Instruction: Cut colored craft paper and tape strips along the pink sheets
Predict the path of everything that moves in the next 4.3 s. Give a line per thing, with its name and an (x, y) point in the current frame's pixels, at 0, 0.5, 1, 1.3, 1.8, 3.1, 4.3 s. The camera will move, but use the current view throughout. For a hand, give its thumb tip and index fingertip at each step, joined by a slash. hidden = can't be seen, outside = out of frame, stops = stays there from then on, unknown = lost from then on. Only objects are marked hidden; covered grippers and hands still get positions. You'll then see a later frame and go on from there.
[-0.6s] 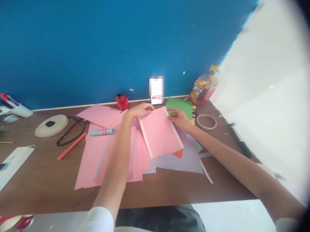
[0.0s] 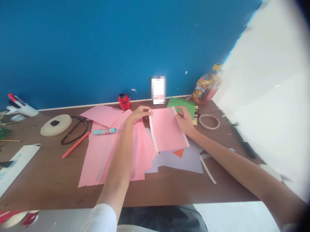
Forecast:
pink sheet with white tape edges: (168, 130) (173, 135) (178, 138) (184, 136) (179, 116) (174, 110) (169, 138)
left hand: (154, 114)/(153, 113) (164, 114)/(157, 117) (168, 120)/(163, 120) (169, 126)/(164, 128) (163, 120)/(168, 123) (161, 119)/(159, 124) (145, 130)/(140, 128)
right hand: (177, 116)/(176, 109) (172, 115)/(167, 109) (173, 117)/(167, 115) (172, 113)/(165, 114) (165, 126)/(161, 120) (166, 124)/(160, 121) (190, 107)/(197, 104)

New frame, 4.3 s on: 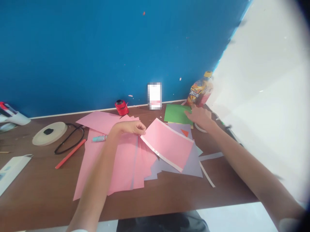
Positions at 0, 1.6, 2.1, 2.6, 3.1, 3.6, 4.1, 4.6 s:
green paper sheet: (178, 114) (160, 111) (159, 113) (161, 114) (162, 113) (167, 115) (154, 109) (152, 108)
black-handled scissors: (192, 116) (192, 116) (185, 117) (184, 113) (182, 109) (179, 109) (178, 113) (177, 114)
left hand: (144, 136)/(138, 134) (161, 119)/(159, 113) (161, 122)/(156, 112) (157, 120)/(156, 116) (155, 119)/(154, 115) (160, 121)/(159, 118) (149, 116)/(147, 111) (149, 116)/(145, 111)
right hand: (186, 111)/(193, 109) (172, 115)/(174, 113) (191, 118)/(187, 115) unknown

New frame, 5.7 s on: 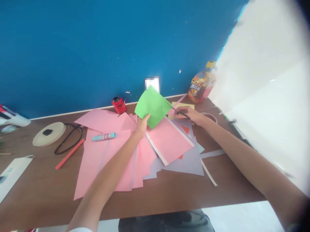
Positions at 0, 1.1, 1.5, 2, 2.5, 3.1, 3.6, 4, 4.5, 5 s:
green paper sheet: (153, 106) (152, 107) (152, 107) (152, 107) (152, 107) (152, 108) (152, 107) (156, 109) (160, 111) (159, 110)
left hand: (150, 114)/(147, 107) (150, 114)/(146, 107) (149, 114)/(145, 107) (149, 114)/(145, 107) (149, 114)/(146, 108) (150, 114)/(145, 108) (151, 114)/(146, 107) (152, 115)/(149, 109) (155, 117)/(153, 110) (155, 117)/(154, 110)

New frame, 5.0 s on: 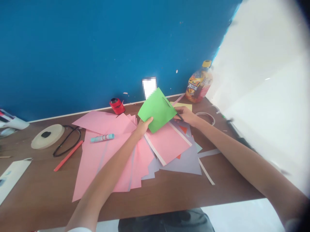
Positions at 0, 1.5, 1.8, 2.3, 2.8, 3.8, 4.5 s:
green paper sheet: (157, 110) (156, 110) (157, 110) (157, 111) (159, 113) (161, 116) (162, 116)
left hand: (153, 117)/(152, 111) (153, 117)/(151, 110) (153, 117)/(151, 110) (153, 118)/(152, 111) (154, 119)/(153, 112) (157, 122)/(157, 116) (157, 122)/(157, 116)

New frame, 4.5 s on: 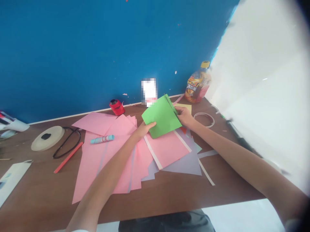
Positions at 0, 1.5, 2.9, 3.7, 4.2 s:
green paper sheet: (161, 117) (147, 108) stops
black-handled scissors: (176, 111) (180, 100) (172, 113) stops
left hand: (157, 123)/(157, 117) (147, 114)/(146, 108) (148, 114)/(144, 107) stops
right hand: (168, 117)/(168, 113) (175, 106)/(175, 104) (169, 119)/(171, 117) stops

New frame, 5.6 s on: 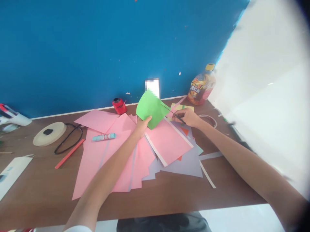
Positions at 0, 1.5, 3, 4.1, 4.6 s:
black-handled scissors: (174, 115) (174, 116) (173, 120) stops
left hand: (152, 116)/(147, 108) (154, 119)/(151, 112) (155, 120)/(153, 113) (152, 119)/(150, 113) (152, 120)/(150, 112)
right hand: (172, 120)/(175, 121) (166, 120)/(166, 118) (165, 120)/(167, 117) (165, 121)/(168, 122) (165, 121)/(168, 122)

